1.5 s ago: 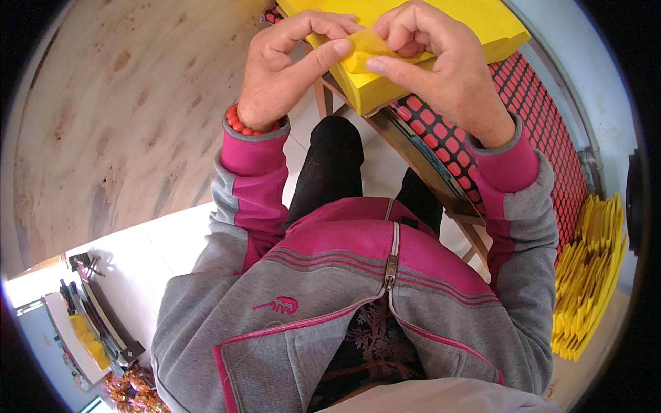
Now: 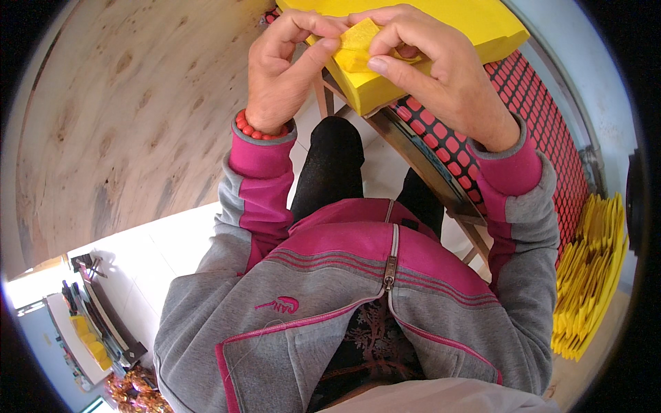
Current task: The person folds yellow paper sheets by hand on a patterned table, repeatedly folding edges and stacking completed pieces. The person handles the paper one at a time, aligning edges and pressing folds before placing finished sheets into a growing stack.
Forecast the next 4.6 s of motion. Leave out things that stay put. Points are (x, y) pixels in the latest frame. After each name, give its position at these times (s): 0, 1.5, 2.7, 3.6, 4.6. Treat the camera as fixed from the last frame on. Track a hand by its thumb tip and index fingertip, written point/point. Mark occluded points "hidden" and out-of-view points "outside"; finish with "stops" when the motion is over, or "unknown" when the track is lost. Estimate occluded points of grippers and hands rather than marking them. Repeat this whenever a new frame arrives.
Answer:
thin yellow paper sheets: (359, 41) (362, 45) (364, 42) (344, 61) (394, 36)
left hand: (327, 45)/(333, 36) (326, 65)/(345, 52) (342, 57)/(345, 50) (324, 35)/(334, 21) (322, 37)/(347, 33)
right hand: (379, 67)/(384, 57) (379, 44)/(390, 41) (385, 61)/(388, 57) (419, 176)/(426, 163) (447, 163)/(455, 156)

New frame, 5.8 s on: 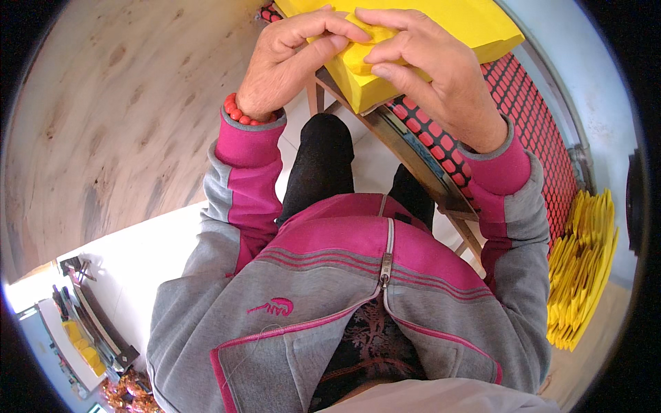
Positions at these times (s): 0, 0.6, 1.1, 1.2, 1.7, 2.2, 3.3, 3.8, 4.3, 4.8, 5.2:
thin yellow paper sheets: (364, 39) (367, 38) (364, 36) (365, 36) (368, 37) (365, 31) (370, 32) (366, 32) (369, 32) (355, 63) (356, 54)
left hand: (327, 38)/(348, 38) (333, 49)/(342, 42) (324, 31)/(324, 20) (327, 39)/(331, 30) (331, 44)/(334, 40) (326, 33)/(324, 24) (331, 54)/(336, 38) (332, 37)/(331, 24) (326, 43)/(345, 41) (331, 44)/(348, 43) (313, 34)/(333, 28)
right hand: (378, 72)/(376, 51) (384, 65)/(395, 53) (380, 67)/(385, 55) (380, 66)/(387, 56) (381, 66)/(392, 46) (380, 64)/(392, 50) (378, 59)/(385, 47) (376, 63)/(384, 50) (376, 64)/(388, 56) (382, 227)/(379, 215) (435, 159)/(446, 149)

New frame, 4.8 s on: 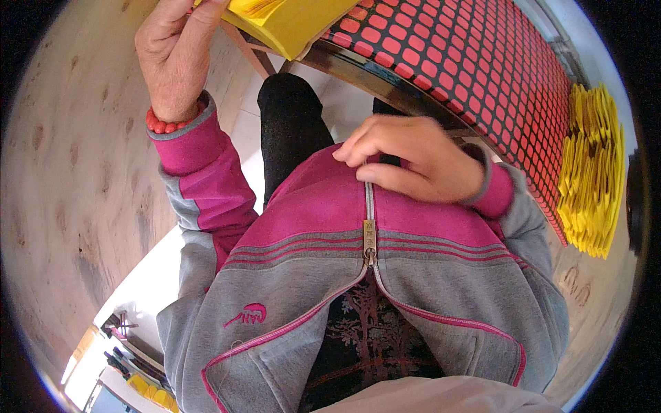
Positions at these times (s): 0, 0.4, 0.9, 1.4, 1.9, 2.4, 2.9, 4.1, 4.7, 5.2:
thin yellow paper sheets: (256, 7) outside outside outside outside outside outside outside outside outside
left hand: (218, 1)/outside (203, 2)/outside outside outside outside outside (228, 3)/outside outside (227, 7)/outside (216, 1)/outside
right hand: (364, 178)/(358, 165) (407, 80)/(416, 67) (404, 79)/(414, 65) (396, 91)/(406, 74) (319, 20)/outside outside outside outside outside outside

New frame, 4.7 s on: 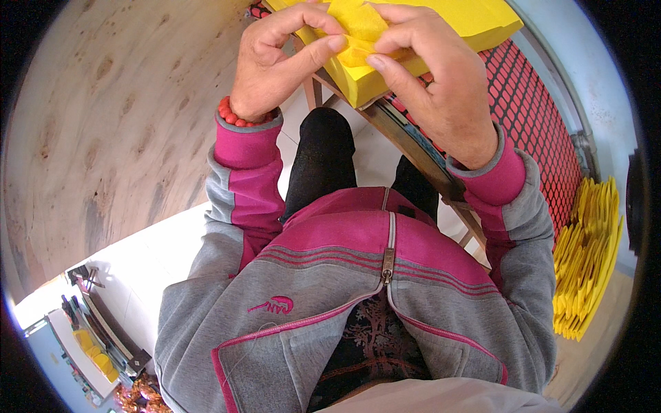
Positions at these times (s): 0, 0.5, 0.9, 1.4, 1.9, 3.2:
left hand: (323, 44)/(328, 34) (316, 35)/(319, 26) (321, 43)/(324, 36) (317, 35)/(315, 25) (337, 51)/(334, 17) (322, 42)/(345, 38)
right hand: (381, 62)/(389, 47) (378, 61)/(384, 48) (378, 62)/(391, 46) (378, 62)/(390, 44) (377, 61)/(381, 44) (377, 59)/(391, 28)

